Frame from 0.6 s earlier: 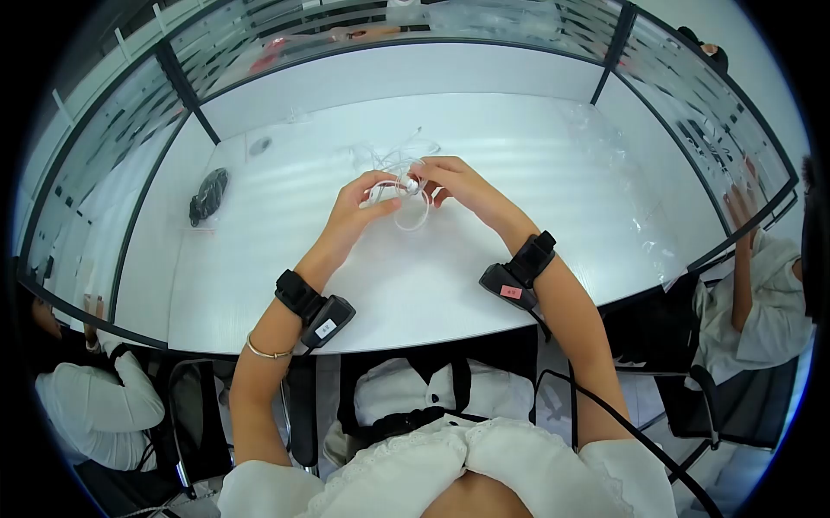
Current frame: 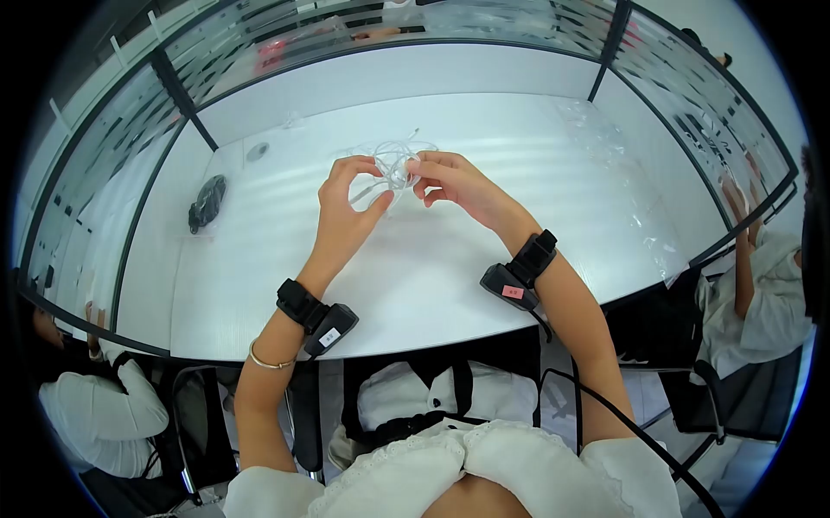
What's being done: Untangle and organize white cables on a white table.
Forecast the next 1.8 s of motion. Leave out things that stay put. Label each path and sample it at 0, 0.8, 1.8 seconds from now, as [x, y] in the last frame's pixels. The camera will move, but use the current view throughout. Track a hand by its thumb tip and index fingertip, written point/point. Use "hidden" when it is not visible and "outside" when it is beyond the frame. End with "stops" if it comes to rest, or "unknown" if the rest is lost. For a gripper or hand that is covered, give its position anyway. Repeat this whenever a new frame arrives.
white cable: [393, 177] [398, 184] [410, 190]
right hand: [410, 164]/[410, 180] [405, 170]/[409, 188] [426, 143]/[432, 171]

